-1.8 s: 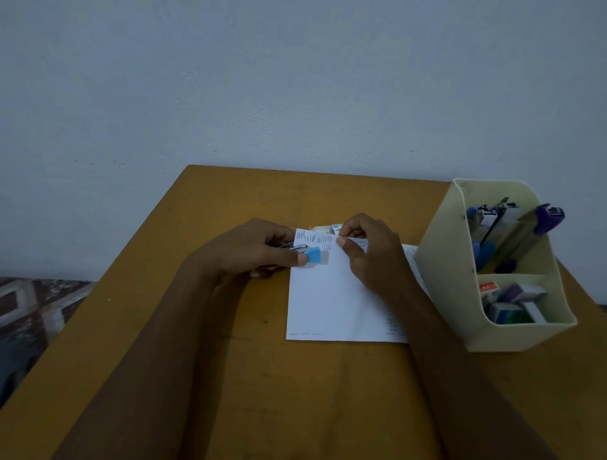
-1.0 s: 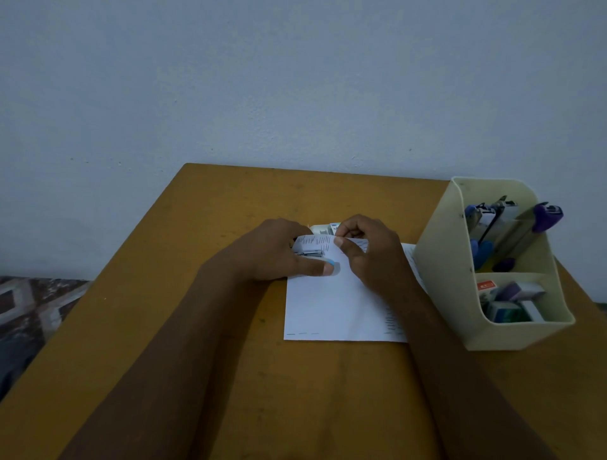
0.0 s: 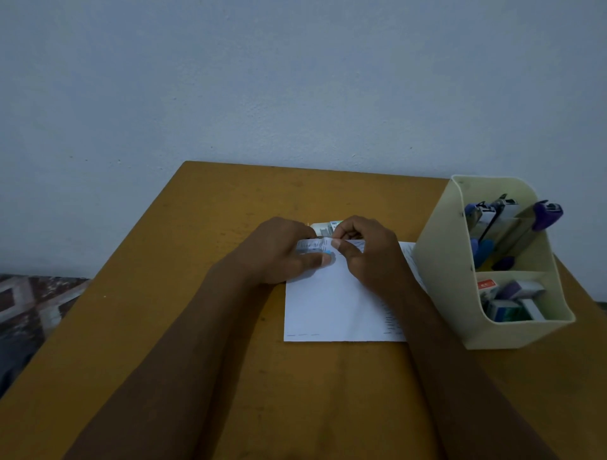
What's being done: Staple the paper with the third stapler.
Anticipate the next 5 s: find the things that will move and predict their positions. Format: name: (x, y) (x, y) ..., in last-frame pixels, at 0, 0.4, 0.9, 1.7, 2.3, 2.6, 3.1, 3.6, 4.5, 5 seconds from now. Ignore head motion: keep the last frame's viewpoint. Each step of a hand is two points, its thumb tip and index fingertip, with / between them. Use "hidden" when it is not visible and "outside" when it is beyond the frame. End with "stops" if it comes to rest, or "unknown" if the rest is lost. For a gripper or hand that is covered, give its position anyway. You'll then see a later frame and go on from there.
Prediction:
left hand: (335, 251)/(309, 253) (332, 260)/(314, 245) (333, 259)/(314, 246) (330, 254)/(308, 254) (327, 259)/(313, 242) (325, 256)/(307, 253) (328, 263)/(312, 246) (325, 265)/(310, 241) (326, 259)/(309, 256) (324, 271)/(312, 245)

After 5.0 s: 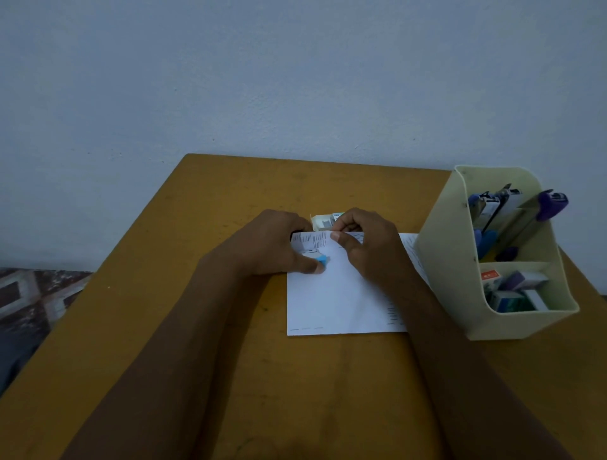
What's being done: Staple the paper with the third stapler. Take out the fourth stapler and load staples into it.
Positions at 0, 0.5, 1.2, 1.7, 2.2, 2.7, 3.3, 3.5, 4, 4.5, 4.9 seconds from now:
light blue stapler: (310, 256) (302, 248) (299, 204) (356, 167) (593, 151) (543, 216) (514, 246) (512, 228) stops
purple stapler: (531, 225) (531, 225) (531, 225) (531, 225) (531, 225) (531, 225) (534, 225) (537, 225) outside (378, 167) (343, 209)
left hand: (327, 263)/(315, 237) (318, 252)/(307, 234) (310, 211)/(299, 191) (361, 185)/(351, 144) (578, 175)/(586, 109) (535, 212)/(552, 169) (554, 206)/(527, 194) (562, 201)/(528, 194) outside/(595, 71) (353, 151)/(350, 172) (334, 207)/(339, 216)
right hand: (333, 232)/(336, 231) (331, 233)/(334, 230) (338, 235)/(333, 228) (415, 215)/(401, 218) (576, 223)/(573, 203) (544, 228)/(557, 201) (551, 234)/(550, 211) (554, 241)/(552, 214) (562, 166)/(603, 120) (388, 173)/(392, 156) (357, 200)/(355, 196)

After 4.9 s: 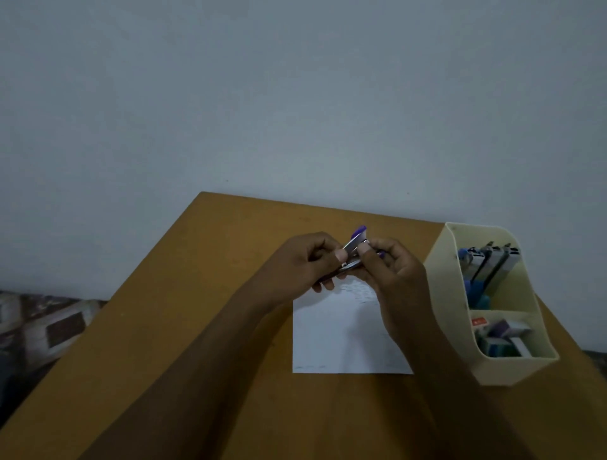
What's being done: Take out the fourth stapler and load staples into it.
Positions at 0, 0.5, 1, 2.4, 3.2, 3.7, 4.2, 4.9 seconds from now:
purple stapler: (349, 253) (349, 272) (350, 273) (353, 278) (355, 282) (356, 281) (356, 282) (326, 268)
left hand: (342, 251)/(344, 259) (342, 271)/(344, 280) (345, 272)/(347, 279) (347, 276)/(350, 286) (353, 281)/(353, 290) (353, 281)/(353, 291) (353, 282)/(350, 290) (319, 250)/(320, 250)
right hand: (362, 246)/(359, 242) (360, 267)/(358, 265) (365, 263)/(361, 259) (370, 269)/(360, 269) (372, 273)/(365, 277) (373, 272)/(364, 276) (368, 270)/(365, 279) (368, 265)/(368, 261)

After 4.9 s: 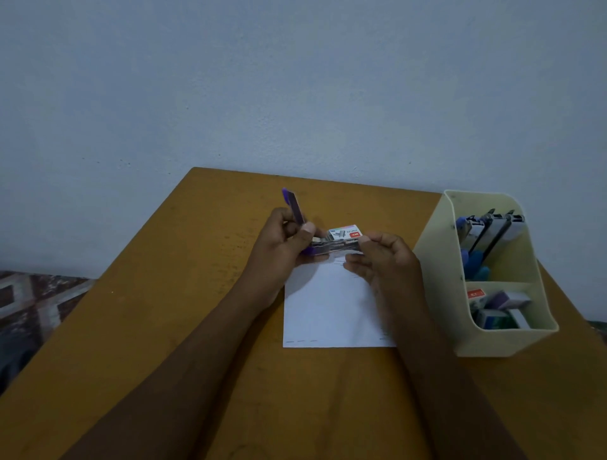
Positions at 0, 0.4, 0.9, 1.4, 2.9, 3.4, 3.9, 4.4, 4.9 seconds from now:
purple stapler: (318, 242) (327, 247) (343, 271) (350, 269) (344, 268) (343, 269) (344, 273) (322, 280) (322, 280)
left hand: (309, 224)/(311, 223) (313, 248)/(311, 236) (340, 265)/(340, 238) (349, 264)/(360, 247) (334, 274)/(349, 265) (341, 276)/(334, 277) (343, 263)/(344, 248) (344, 238)/(348, 225) (530, 316)/(534, 313)
right hand: (361, 238)/(363, 234) (384, 235)/(380, 227) (369, 233)/(359, 228) (369, 234)/(353, 233) (370, 236)/(359, 233) (370, 236)/(359, 235) (360, 253)/(362, 248) (372, 256)/(367, 252) (596, 333)/(582, 340)

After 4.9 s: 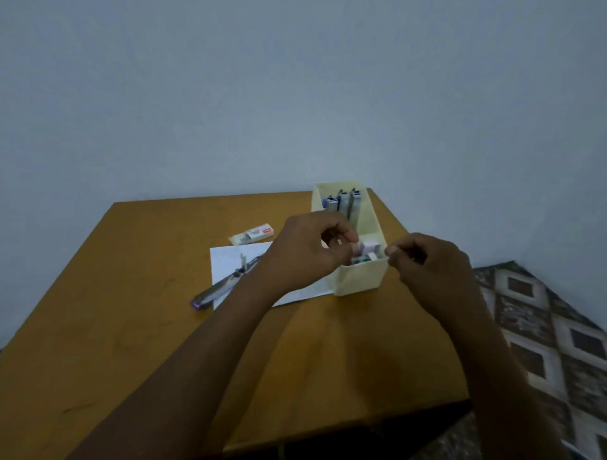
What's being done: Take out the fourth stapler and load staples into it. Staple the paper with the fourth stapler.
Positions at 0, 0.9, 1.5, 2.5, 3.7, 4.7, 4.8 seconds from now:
small white and red staple box: (252, 235) (252, 235) (252, 235) (252, 234) (248, 234) (240, 224) (240, 224)
strip of staples: hidden hidden hidden hidden (233, 228) (249, 235) (251, 236)
left hand: (354, 244)/(355, 242) outside (372, 221)/(391, 218) (239, 235)/(247, 231) (228, 225)/(232, 225) (235, 247)/(236, 241) (237, 260)/(238, 248)
right hand: (389, 245)/(387, 253) outside (408, 260)/(406, 270) (259, 239)/(249, 229) (257, 240)/(252, 226) (255, 233)/(254, 232) (256, 235)/(256, 234)

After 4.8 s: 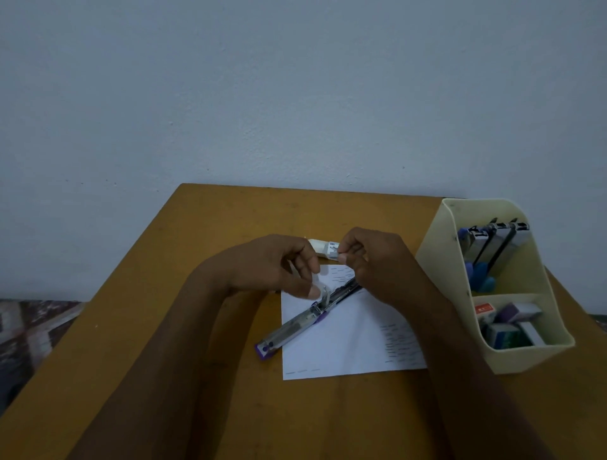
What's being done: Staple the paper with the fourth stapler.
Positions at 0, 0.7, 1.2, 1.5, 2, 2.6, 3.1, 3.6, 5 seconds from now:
purple stapler: (312, 317) (309, 287) (308, 286) (308, 285) (309, 286) (307, 286) (313, 286) (330, 286) (311, 262)
strip of staples: (333, 255) (328, 283) (328, 287) (328, 287) (329, 286) hidden hidden hidden hidden
left hand: (316, 292)/(319, 274) (313, 280)/(315, 272) (313, 277)/(315, 268) (314, 277)/(315, 267) (313, 277)/(315, 268) (308, 275)/(310, 268) (317, 280)/(320, 262) (328, 279)/(338, 272) (302, 258)/(303, 243)
right hand: (339, 255)/(340, 253) (338, 280)/(331, 279) (336, 282)/(329, 281) (337, 280)/(332, 279) (329, 287)/(331, 280) (332, 292)/(322, 287) (349, 296)/(346, 280) (354, 289)/(349, 281) (344, 244)/(355, 251)

